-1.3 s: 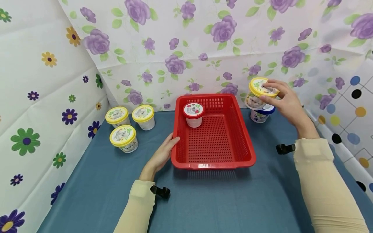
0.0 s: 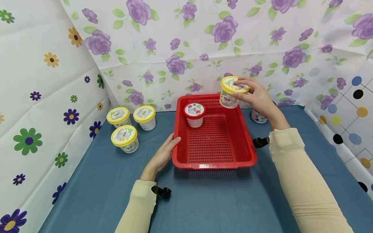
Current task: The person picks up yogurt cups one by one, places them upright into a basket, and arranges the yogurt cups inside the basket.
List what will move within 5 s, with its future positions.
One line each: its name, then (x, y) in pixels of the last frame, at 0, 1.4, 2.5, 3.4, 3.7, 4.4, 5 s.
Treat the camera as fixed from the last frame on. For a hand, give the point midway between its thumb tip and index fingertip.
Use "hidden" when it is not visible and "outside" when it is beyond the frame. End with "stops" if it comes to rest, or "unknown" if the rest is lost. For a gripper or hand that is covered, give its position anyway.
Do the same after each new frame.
yogurt cup with yellow lid: (233, 92) (217, 101) (217, 107) (217, 112) stops
right hand: (230, 90) (213, 99) (213, 103) (212, 108) (212, 110) stops

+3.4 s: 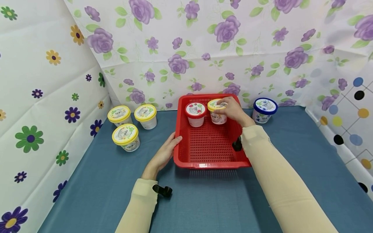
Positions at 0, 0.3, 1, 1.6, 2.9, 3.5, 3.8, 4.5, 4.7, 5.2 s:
right hand: (213, 108) (213, 110) (212, 112) (212, 112) (212, 113) (211, 109) (214, 104) (224, 97) (227, 97) (235, 98)

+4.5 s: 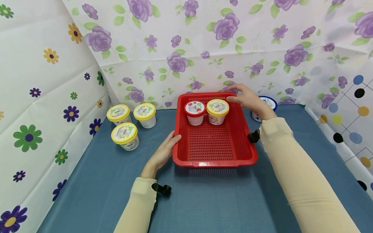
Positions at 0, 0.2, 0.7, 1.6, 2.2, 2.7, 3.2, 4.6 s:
right hand: (223, 95) (227, 95) (234, 97) (254, 102) (259, 104) (259, 105) (257, 106) (257, 107)

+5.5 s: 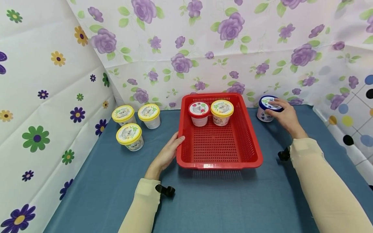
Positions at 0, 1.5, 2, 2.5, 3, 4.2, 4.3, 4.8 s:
yogurt cup with blue lid: hidden (267, 100) (265, 97) (265, 95) hidden (254, 89) (253, 89) (242, 89)

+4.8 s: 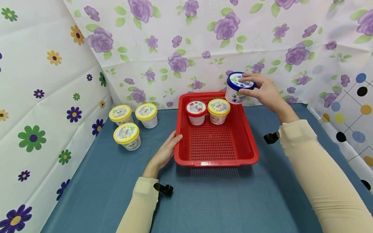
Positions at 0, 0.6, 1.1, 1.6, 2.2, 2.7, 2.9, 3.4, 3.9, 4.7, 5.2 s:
yogurt cup with blue lid: (238, 88) (229, 90) (221, 95) (216, 97) (209, 103) (205, 108) (203, 111) (201, 117) (201, 120) (201, 126) (201, 130)
right hand: (236, 87) (227, 89) (219, 93) (214, 96) (207, 102) (203, 107) (202, 109) (199, 115) (199, 118) (199, 126) (198, 129)

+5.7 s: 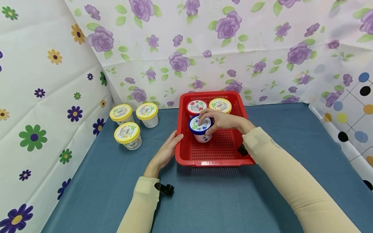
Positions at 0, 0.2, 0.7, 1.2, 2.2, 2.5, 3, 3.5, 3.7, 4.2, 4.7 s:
right hand: (199, 129) (199, 130) (199, 131) (198, 131) (197, 130) (197, 129) (197, 129) (196, 129) (197, 128) (197, 126) (199, 119)

